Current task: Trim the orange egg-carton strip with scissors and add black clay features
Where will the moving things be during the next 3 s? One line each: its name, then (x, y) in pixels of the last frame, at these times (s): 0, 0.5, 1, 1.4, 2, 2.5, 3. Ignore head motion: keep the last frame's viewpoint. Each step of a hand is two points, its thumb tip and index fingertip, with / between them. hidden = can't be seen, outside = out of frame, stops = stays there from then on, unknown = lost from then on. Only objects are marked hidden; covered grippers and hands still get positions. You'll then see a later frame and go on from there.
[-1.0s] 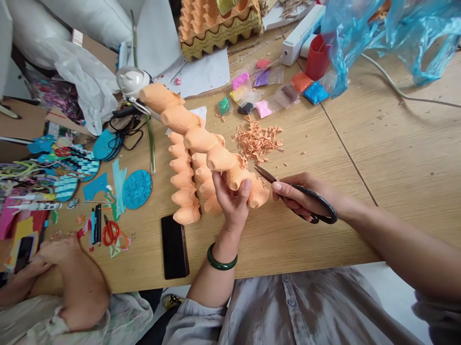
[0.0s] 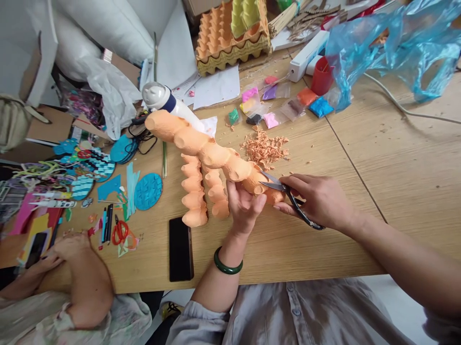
orange egg-carton strip: (225, 159) (220, 177) (228, 179) (231, 175) (238, 169) (243, 166) (250, 182)
large black scissors: (290, 196) (296, 185) (296, 193) (302, 195) (306, 200) (310, 201) (301, 202)
left hand: (266, 194)/(243, 164) (253, 186)/(242, 174) (261, 187)/(250, 174) (264, 187)/(253, 171) (266, 189)/(262, 179) (260, 186)/(259, 180) (250, 179)/(251, 179)
right hand: (273, 202)/(280, 188) (276, 201)/(285, 176) (275, 203)/(290, 182) (282, 197)/(300, 190) (284, 200)/(302, 198) (287, 204)/(311, 209) (289, 201)/(292, 214)

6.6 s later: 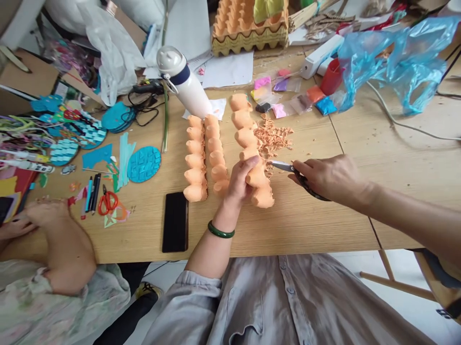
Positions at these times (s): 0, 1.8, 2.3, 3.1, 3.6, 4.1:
large black scissors: (297, 173) (275, 172) (277, 171) (287, 168) (289, 173) (290, 176)
right hand: (291, 173)/(298, 170) (284, 179)/(273, 173) (287, 181)/(272, 165) (280, 169)/(281, 160) (273, 172)/(276, 171) (273, 177)/(289, 188)

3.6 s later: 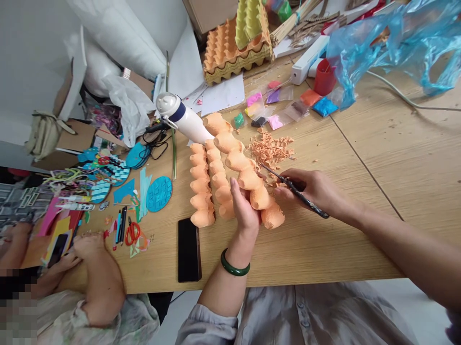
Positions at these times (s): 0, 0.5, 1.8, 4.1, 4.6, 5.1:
orange egg-carton strip: (244, 171) hidden (248, 172) (269, 188) (255, 180) (255, 180)
large black scissors: (292, 188) (291, 193) (293, 201) (328, 195) (313, 192) (296, 182)
right hand: (274, 191)/(279, 186) (271, 199)/(295, 206) (270, 201)/(292, 208) (309, 207)/(329, 208) (296, 201)/(307, 203) (293, 179)/(299, 180)

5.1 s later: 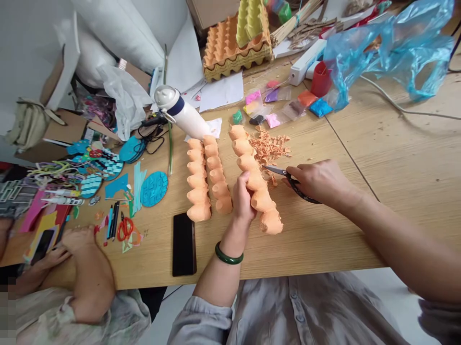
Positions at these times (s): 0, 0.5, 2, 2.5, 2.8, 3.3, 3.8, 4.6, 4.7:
orange egg-carton strip: (253, 175) (247, 172) (244, 176) (248, 175) (256, 177) (262, 177) (266, 177) (254, 173) (255, 171)
large black scissors: (291, 178) (301, 174) (284, 194) (287, 183) (287, 177) (283, 178) (283, 178) (297, 174) (303, 180)
left hand: (246, 170)/(252, 177) (244, 173)/(249, 170) (249, 182)/(252, 170) (243, 177)/(255, 173) (250, 175)/(267, 180) (256, 175)/(274, 180) (261, 174)/(275, 176) (250, 171)/(255, 169) (250, 171)/(255, 169)
right hand: (289, 175)/(295, 177) (278, 175)/(288, 182) (273, 193)/(286, 202) (272, 187)/(282, 182) (289, 180)/(282, 173) (286, 176)/(280, 172) (285, 179)/(278, 172) (281, 176)/(281, 173) (284, 186)/(288, 187)

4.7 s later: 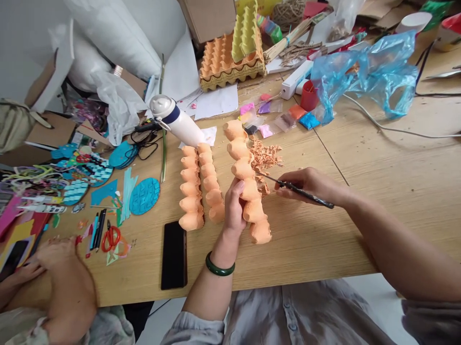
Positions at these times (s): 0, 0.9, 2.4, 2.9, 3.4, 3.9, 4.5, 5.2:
large black scissors: (294, 189) (298, 194) (292, 197) (279, 187) (290, 198) (290, 202) (288, 203) (286, 200)
left hand: (243, 180)/(248, 178) (255, 183)/(255, 179) (242, 181)/(255, 173) (240, 180)/(252, 188) (240, 182)/(249, 171) (245, 184)/(246, 168) (247, 185)/(247, 173) (240, 182)/(247, 173)
right hand: (276, 195)/(280, 195) (277, 202)/(301, 204) (270, 180)/(276, 203) (273, 189)/(273, 188) (268, 189)/(277, 206) (267, 201)/(280, 213) (266, 198)/(278, 212) (266, 180)/(267, 208)

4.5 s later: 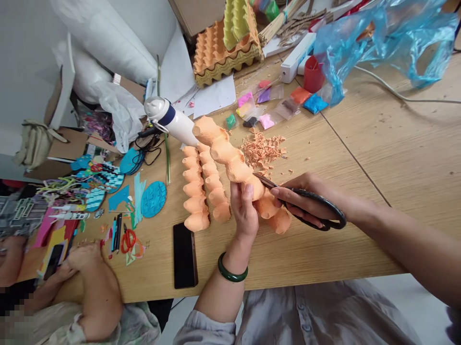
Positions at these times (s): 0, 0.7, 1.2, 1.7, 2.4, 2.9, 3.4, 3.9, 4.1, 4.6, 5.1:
orange egg-carton strip: (245, 178) (243, 178) (249, 182) (251, 182) (253, 181) (246, 179) (249, 182) (248, 182) (257, 182) (257, 188) (258, 188)
large black scissors: (294, 199) (291, 196) (293, 188) (281, 178) (286, 173) (309, 176) (295, 192) (296, 175) (295, 172) (296, 170) (289, 177)
left hand: (248, 182)/(247, 169) (240, 180)/(248, 169) (245, 180)/(255, 174) (245, 179)/(260, 183) (246, 176)/(260, 178) (240, 175)/(250, 179) (243, 180)/(252, 165) (246, 180)/(247, 173) (250, 176)/(257, 174) (240, 172)/(257, 176) (240, 171)/(258, 172)
right hand: (268, 196)/(283, 209) (268, 175)/(271, 206) (270, 173)/(279, 193) (280, 179)/(278, 173) (274, 175)/(278, 174) (281, 155)/(285, 182) (272, 174)/(280, 201) (284, 165)/(280, 182) (285, 162)/(279, 180) (283, 162)/(278, 173) (272, 179)/(274, 181)

